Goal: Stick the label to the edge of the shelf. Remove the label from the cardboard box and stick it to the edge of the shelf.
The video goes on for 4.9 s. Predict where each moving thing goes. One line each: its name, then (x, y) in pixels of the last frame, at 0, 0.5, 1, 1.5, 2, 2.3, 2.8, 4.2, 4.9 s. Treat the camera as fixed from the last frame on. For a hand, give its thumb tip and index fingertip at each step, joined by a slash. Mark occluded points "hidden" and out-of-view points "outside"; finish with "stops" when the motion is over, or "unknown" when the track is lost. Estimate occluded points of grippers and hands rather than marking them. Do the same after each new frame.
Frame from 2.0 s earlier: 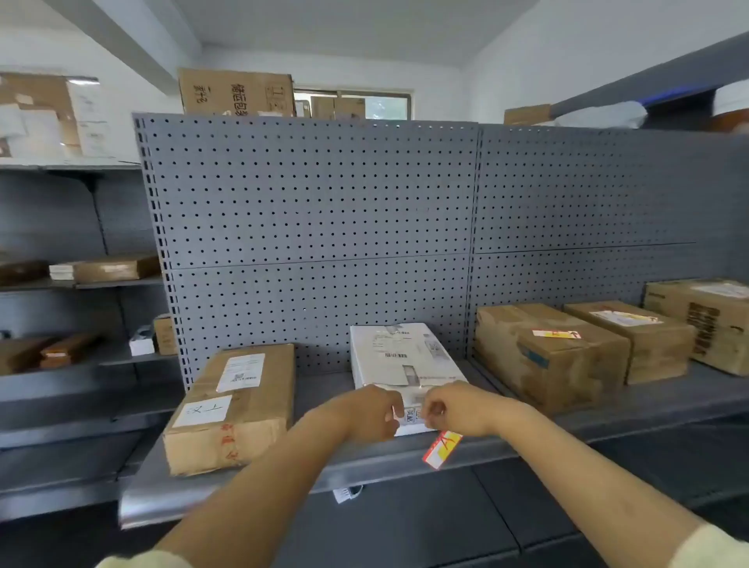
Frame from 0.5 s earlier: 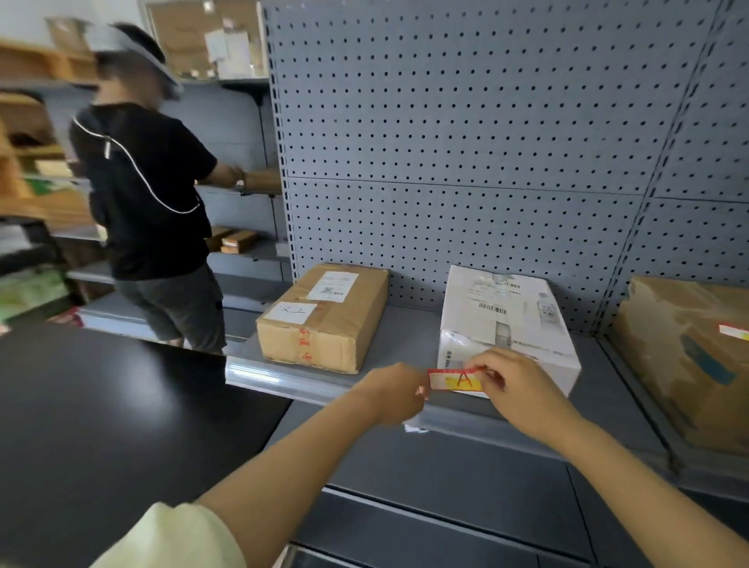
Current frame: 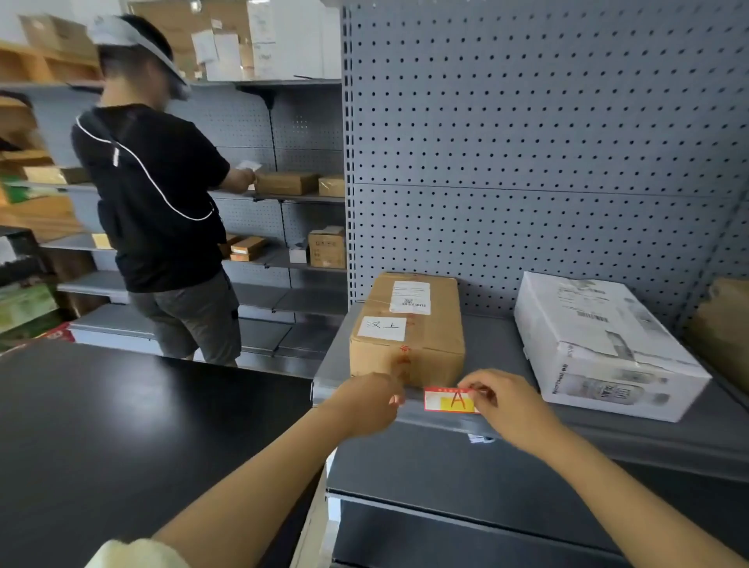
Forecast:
red and yellow label marked A: (451, 401) (437, 398) (433, 395) (435, 397) (428, 399) (427, 405) (410, 406) hidden hidden
left hand: (390, 400)/(402, 398) (380, 407)/(395, 391) (378, 409)/(394, 389) (378, 422)/(401, 392) (386, 412)/(397, 392) (380, 414)/(395, 399) (380, 408)/(393, 390) outside outside
right hand: (473, 394)/(459, 391) (454, 394)/(443, 390) (451, 390)/(441, 386) (453, 393)/(443, 390) (446, 393)/(436, 391) (445, 394)/(432, 394) (425, 391)/(417, 388) outside outside

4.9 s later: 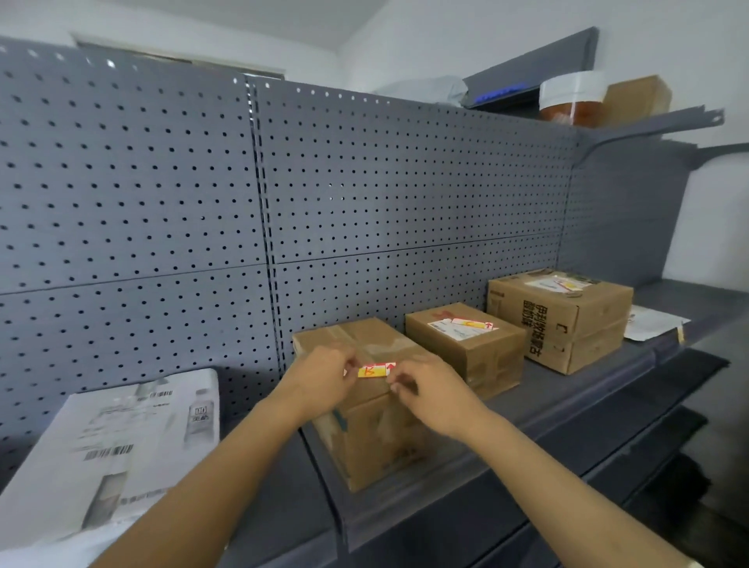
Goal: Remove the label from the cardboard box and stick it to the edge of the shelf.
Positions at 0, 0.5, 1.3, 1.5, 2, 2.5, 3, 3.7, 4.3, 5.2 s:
red and yellow label marked B: (376, 370) (361, 369) (304, 382) (258, 419) outside outside outside outside outside outside
left hand: (354, 364)/(359, 368) (334, 340)/(341, 343) (286, 378)/(294, 365) (218, 417)/(231, 398) outside outside outside outside outside (404, 504)/(418, 487)
right hand: (391, 384)/(386, 383) (366, 365)/(366, 357) (320, 370)/(313, 373) (284, 407)/(274, 411) outside outside outside outside outside (475, 512)/(462, 496)

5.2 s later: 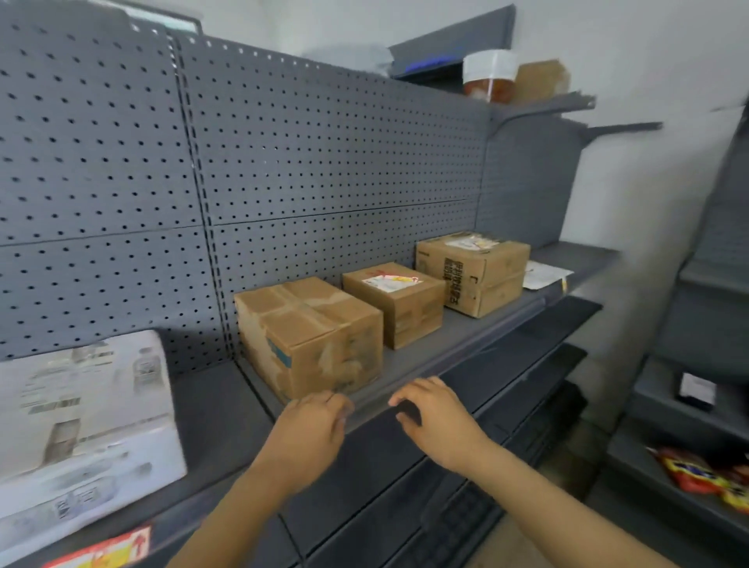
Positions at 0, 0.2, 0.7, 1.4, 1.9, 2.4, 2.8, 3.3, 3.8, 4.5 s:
red and yellow label marked C: (398, 279) (398, 279) (398, 279) (398, 279) (397, 279) (417, 266) (412, 297) (376, 370) (365, 388) (360, 399)
left hand: (343, 410)/(354, 398) (399, 379)/(402, 374) (455, 340)/(452, 344) (425, 275)/(426, 272) (401, 267)/(397, 266) (415, 268)/(414, 264) (402, 284)/(402, 282) (349, 370)/(353, 356) (347, 431)/(348, 416) (349, 445)/(356, 420)
right hand: (398, 410)/(388, 400) (459, 387)/(448, 381) (495, 347)/(488, 344) (435, 272)/(430, 271) (400, 283)/(395, 274) (413, 263)/(414, 260) (404, 296)/(406, 291) (381, 367)/(385, 362) (376, 386)/(376, 382) (369, 398)/(366, 390)

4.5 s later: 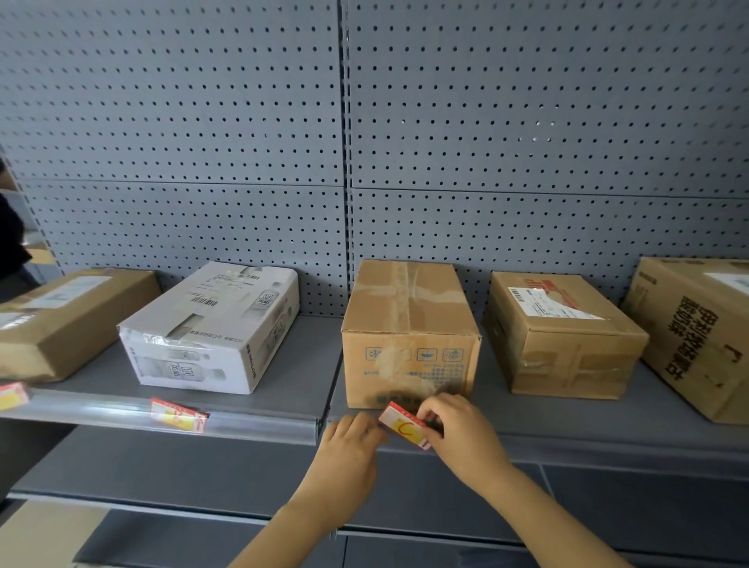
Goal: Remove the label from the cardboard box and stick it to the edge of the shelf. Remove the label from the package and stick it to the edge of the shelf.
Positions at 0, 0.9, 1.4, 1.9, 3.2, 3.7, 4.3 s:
left hand: (364, 465)/(388, 445) (454, 417)/(458, 419) (728, 424)/(729, 429) outside outside outside outside
right hand: (418, 430)/(418, 419) (487, 408)/(475, 400) outside outside outside outside outside

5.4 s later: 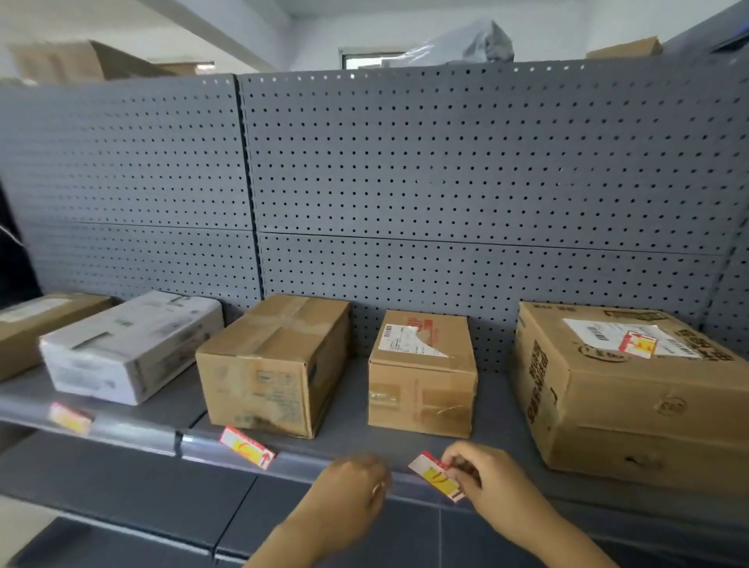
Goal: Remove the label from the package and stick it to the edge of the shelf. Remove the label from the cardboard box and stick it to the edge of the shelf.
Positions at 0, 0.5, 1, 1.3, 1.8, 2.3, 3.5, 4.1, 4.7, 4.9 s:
red and yellow label marked D: (438, 475) (413, 455) (402, 472) (404, 476) (410, 475) stops
red and yellow label marked E: (638, 343) (638, 343) (638, 343) (638, 343) (638, 343) (638, 343) (642, 341) (688, 336) (734, 462) (709, 508)
left hand: (383, 479)/(388, 479) (371, 480)/(388, 465) (363, 486)/(390, 462) (363, 490)/(389, 461) (441, 412)/(452, 417) (580, 354)/(588, 354) (601, 308)/(604, 312) (648, 319)/(651, 321) (666, 444)/(672, 447) (653, 504)/(638, 507)
right hand: (452, 475)/(443, 473) (424, 453)/(415, 448) (413, 465)/(405, 463) (412, 462)/(403, 451) (496, 427)/(484, 417) (654, 360)/(635, 357) (640, 344)/(630, 328) (699, 325)/(683, 320) outside (723, 506)/(723, 505)

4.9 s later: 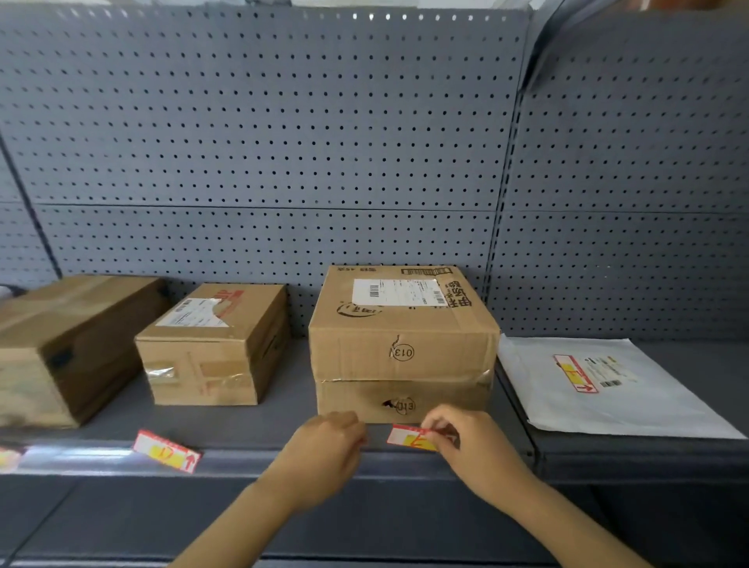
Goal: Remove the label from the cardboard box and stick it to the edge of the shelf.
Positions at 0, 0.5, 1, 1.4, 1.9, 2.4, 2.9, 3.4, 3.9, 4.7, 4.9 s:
red and yellow label marked E: (415, 438) (392, 434) (388, 431) (391, 438) (404, 438) (400, 437) (395, 441) (375, 431) (380, 462) (372, 457) (380, 455)
left hand: (360, 443)/(361, 447) (351, 485)/(371, 462) (358, 471)/(378, 439) (367, 471)/(395, 435) (359, 490)/(380, 448) (324, 554)/(349, 483) (338, 519)/(355, 479) (337, 497)/(360, 475) (336, 506)/(355, 477) (339, 500)/(354, 475) (353, 483)/(361, 465)
right hand: (424, 435)/(420, 434) (406, 435)/(400, 429) (403, 437)/(398, 430) (405, 443)/(401, 436) (415, 444)/(413, 436) (413, 444)/(411, 436) (408, 446)/(406, 439) (387, 437)/(386, 430) (387, 454)/(387, 443) (385, 436)/(375, 436) (413, 420)/(401, 416)

